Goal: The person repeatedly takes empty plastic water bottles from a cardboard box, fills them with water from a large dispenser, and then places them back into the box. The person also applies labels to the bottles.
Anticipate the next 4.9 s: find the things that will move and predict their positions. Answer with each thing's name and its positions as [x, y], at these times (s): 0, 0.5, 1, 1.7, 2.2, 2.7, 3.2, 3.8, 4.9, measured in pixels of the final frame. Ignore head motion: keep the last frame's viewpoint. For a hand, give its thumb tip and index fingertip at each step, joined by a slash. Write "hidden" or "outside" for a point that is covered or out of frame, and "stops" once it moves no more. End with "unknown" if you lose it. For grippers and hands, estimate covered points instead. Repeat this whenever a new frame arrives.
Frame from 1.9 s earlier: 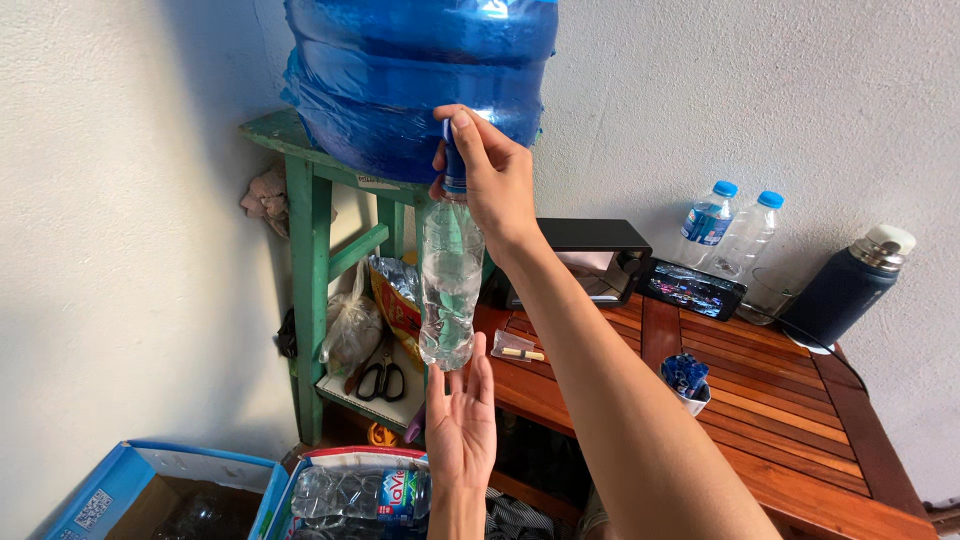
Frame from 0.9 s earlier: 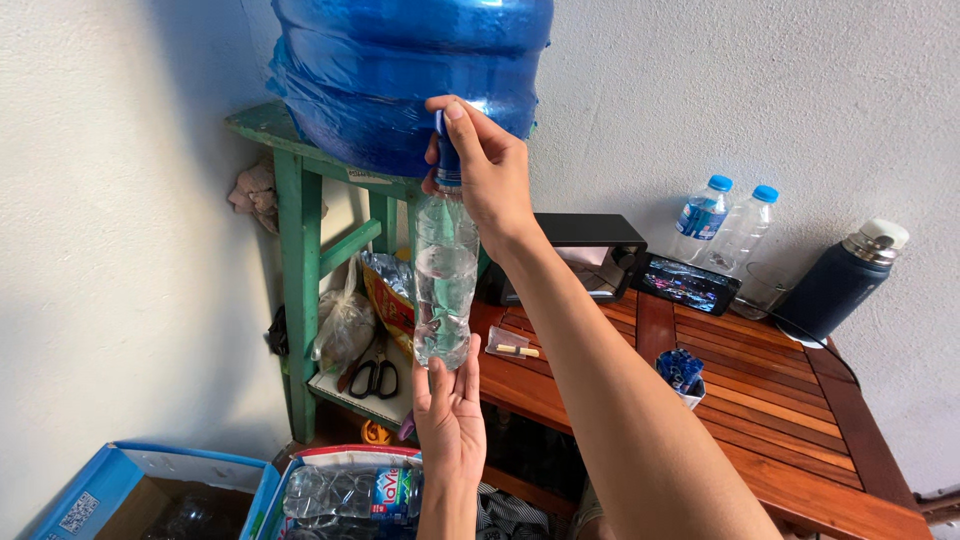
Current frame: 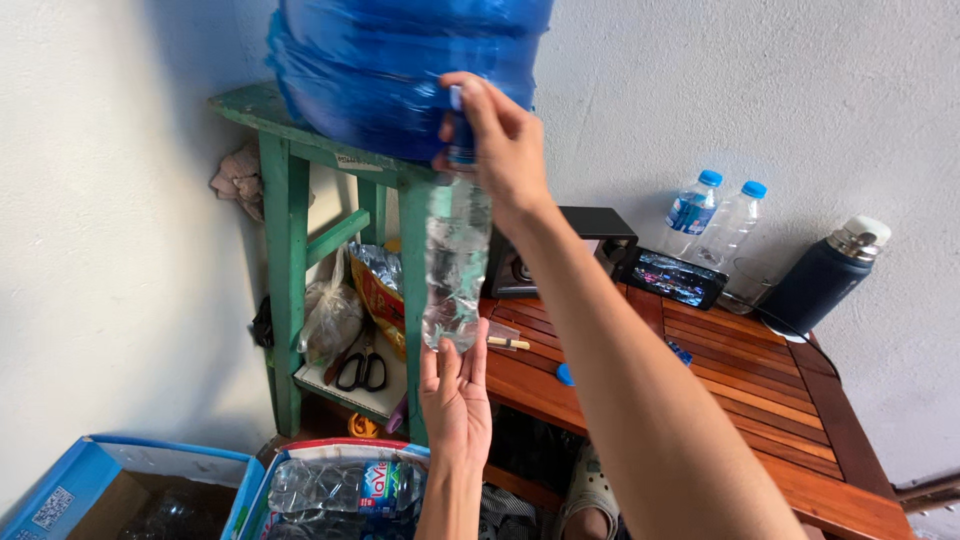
left hand: [447, 344]/[438, 318] [459, 342]/[455, 317] [457, 337]/[459, 314] [457, 335]/[455, 319] [460, 341]/[457, 323] [442, 341]/[440, 320] [430, 348]/[427, 325] [435, 345]/[444, 324] [438, 345]/[443, 333]
right hand: [466, 84]/[438, 83] [486, 89]/[460, 92] [485, 89]/[459, 92] [490, 87]/[463, 92] [487, 86]/[462, 92] [480, 87]/[458, 88] [453, 91]/[431, 94] stops

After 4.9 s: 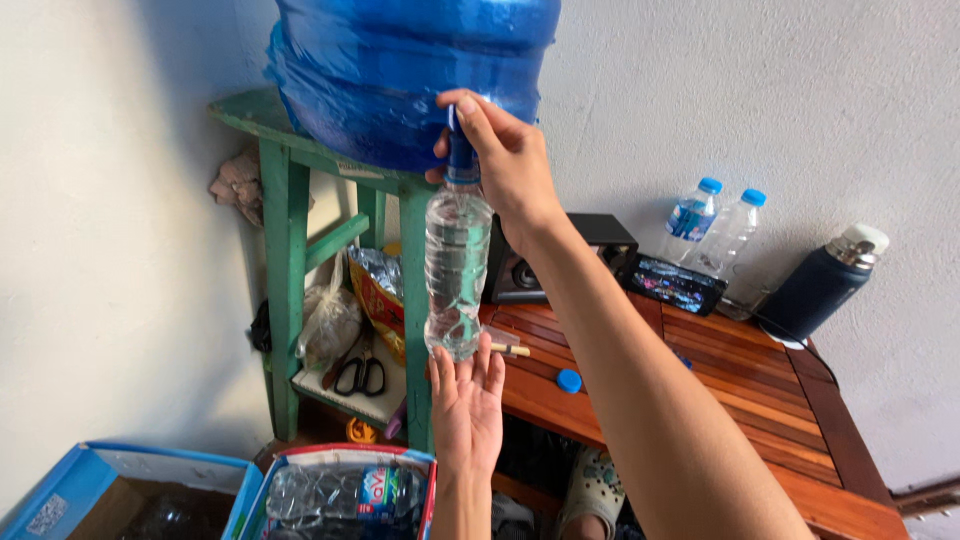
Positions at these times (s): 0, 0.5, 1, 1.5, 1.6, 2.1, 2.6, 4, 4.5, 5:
clear plastic water bottle: [456, 270] [457, 269] [455, 268] [470, 280] [493, 283] [553, 323] [561, 332] [613, 344] stops
blue bottle cap: [569, 381] [569, 381] [569, 381] [569, 381] [569, 381] [569, 381] [585, 371] [664, 283] [658, 281] [656, 285]
left hand: [439, 354]/[445, 341] [440, 354]/[446, 339] [435, 353]/[443, 339] [447, 354]/[447, 332] [467, 358]/[442, 339] [556, 374]/[512, 329] [569, 379]/[522, 334] [610, 392]/[581, 343] [612, 392]/[582, 342] [614, 392]/[591, 351]
right hand: [463, 103]/[437, 104] [461, 104]/[436, 104] [467, 113]/[446, 93] [446, 270]/[478, 205] [460, 280]/[492, 219] [530, 342]/[560, 265] [573, 373]/[579, 374] [657, 284]/[664, 268] [644, 283]/[659, 254] [640, 279]/[668, 285]

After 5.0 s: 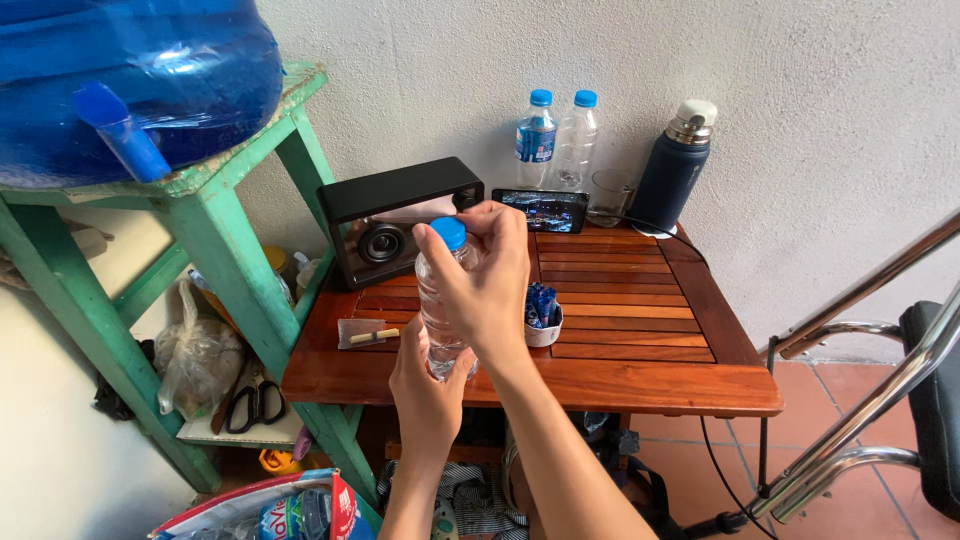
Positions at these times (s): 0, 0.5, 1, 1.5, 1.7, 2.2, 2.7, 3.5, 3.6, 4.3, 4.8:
blue bottle label: hidden hidden hidden [541, 306] [545, 307] [528, 330] [495, 323] [482, 237] [487, 250] [460, 290] [459, 295]
left hand: [468, 350]/[433, 316] [477, 353]/[442, 324] [494, 340]/[432, 314] [492, 341]/[429, 310] [489, 338]/[420, 305] [502, 368]/[481, 335] [462, 342]/[462, 340] [411, 234]/[422, 218] [414, 242]/[418, 234] [457, 317]/[445, 302] [468, 309]/[414, 275]
right hand: [425, 231]/[461, 228] [433, 240]/[460, 228] [515, 273]/[535, 268] [532, 325]/[542, 321] [545, 315]/[552, 310] [533, 318]/[526, 305] [502, 346]/[504, 302] [520, 243]/[517, 233] [517, 254]/[513, 243] [514, 308]/[497, 284] [487, 306]/[495, 279]

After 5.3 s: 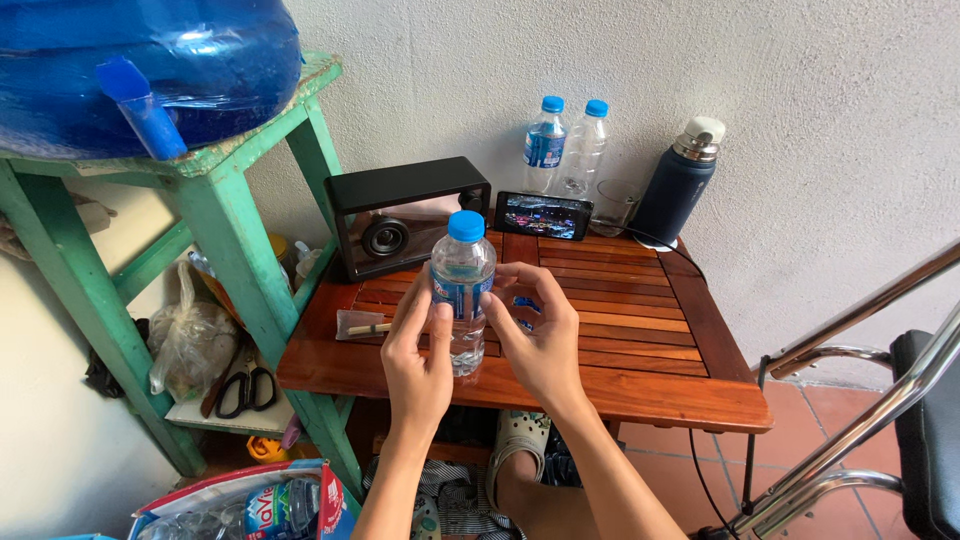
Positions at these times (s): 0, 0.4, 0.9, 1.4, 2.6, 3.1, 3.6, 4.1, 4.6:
left hand: [446, 307]/[432, 267] [483, 325]/[444, 308] [455, 312]/[434, 289] [451, 311]/[442, 308] [460, 311]/[454, 303] [471, 310]/[462, 306] [487, 315]/[438, 261] [480, 313]/[450, 256] [490, 317]/[450, 258]
right hand: [483, 295]/[499, 268] [475, 296]/[495, 270] [470, 297]/[493, 273] [472, 297]/[494, 273] [463, 295]/[497, 272] [461, 294]/[494, 272] [463, 296]/[496, 271] [460, 306]/[502, 246] [474, 298]/[502, 249]

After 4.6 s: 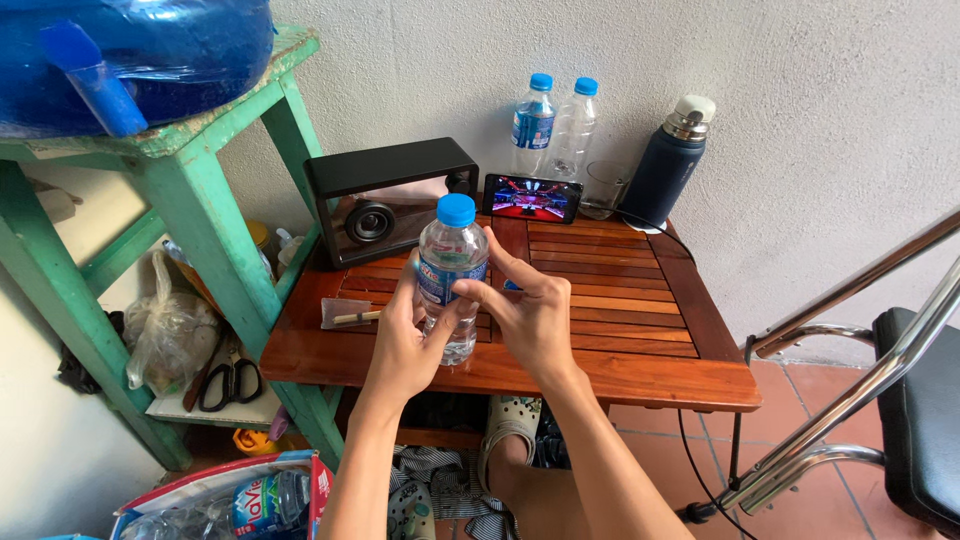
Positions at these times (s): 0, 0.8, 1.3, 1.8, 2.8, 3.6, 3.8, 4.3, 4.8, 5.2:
clear plastic water bottle: [451, 279] [432, 290] outside outside hidden hidden hidden hidden hidden hidden
blue bottle cap: [456, 208] [438, 214] [240, 493] hidden hidden hidden hidden hidden hidden hidden
blue bottle label: [450, 278] [429, 291] outside outside hidden hidden hidden hidden hidden hidden
clear plastic water bottle: hidden hidden hidden outside hidden hidden hidden outside [215, 370] [401, 368]
blue bottle cap: hidden hidden hidden outside hidden hidden hidden outside [118, 300] [383, 310]
left hand: [478, 303]/[435, 242] [458, 315]/[414, 260] outside/[165, 497] outside outside outside outside outside [277, 387]/[230, 325] [443, 385]/[387, 345]
right hand: [461, 284]/[489, 232] [442, 286]/[461, 235] [211, 446]/[221, 476] outside outside outside outside outside [281, 413]/[270, 344] [420, 298]/[429, 275]

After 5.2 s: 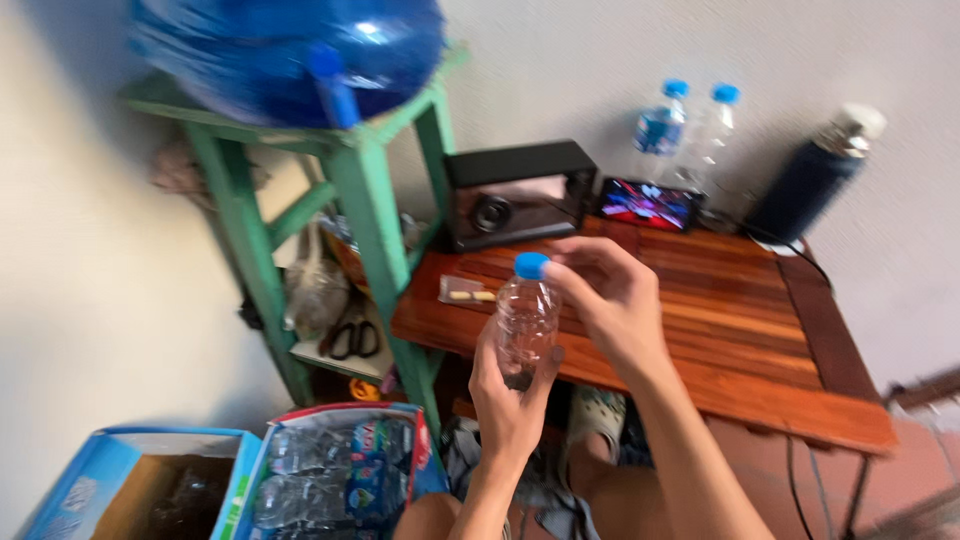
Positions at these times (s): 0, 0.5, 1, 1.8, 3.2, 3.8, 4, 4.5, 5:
clear plastic water bottle: [525, 326] [562, 352] [530, 372] [441, 253] [373, 219] [376, 220] [375, 225] [368, 228] [363, 227]
blue bottle cap: [531, 266] [579, 276] [596, 252] [537, 321] hidden hidden hidden hidden hidden
left hand: [555, 350]/[507, 309] [581, 361]/[551, 326] [518, 368]/[543, 329] [487, 267]/[424, 252] [358, 301]/[388, 271] [384, 293]/[399, 267] [367, 302]/[394, 271] [365, 309]/[390, 271] [358, 303]/[376, 268]
right hand: [545, 270]/[554, 252] [547, 274]/[563, 266] [608, 242]/[596, 226] [525, 327]/[549, 300] [392, 231]/[406, 183] [323, 44]/[292, 39] [322, 34]/[295, 40] stops

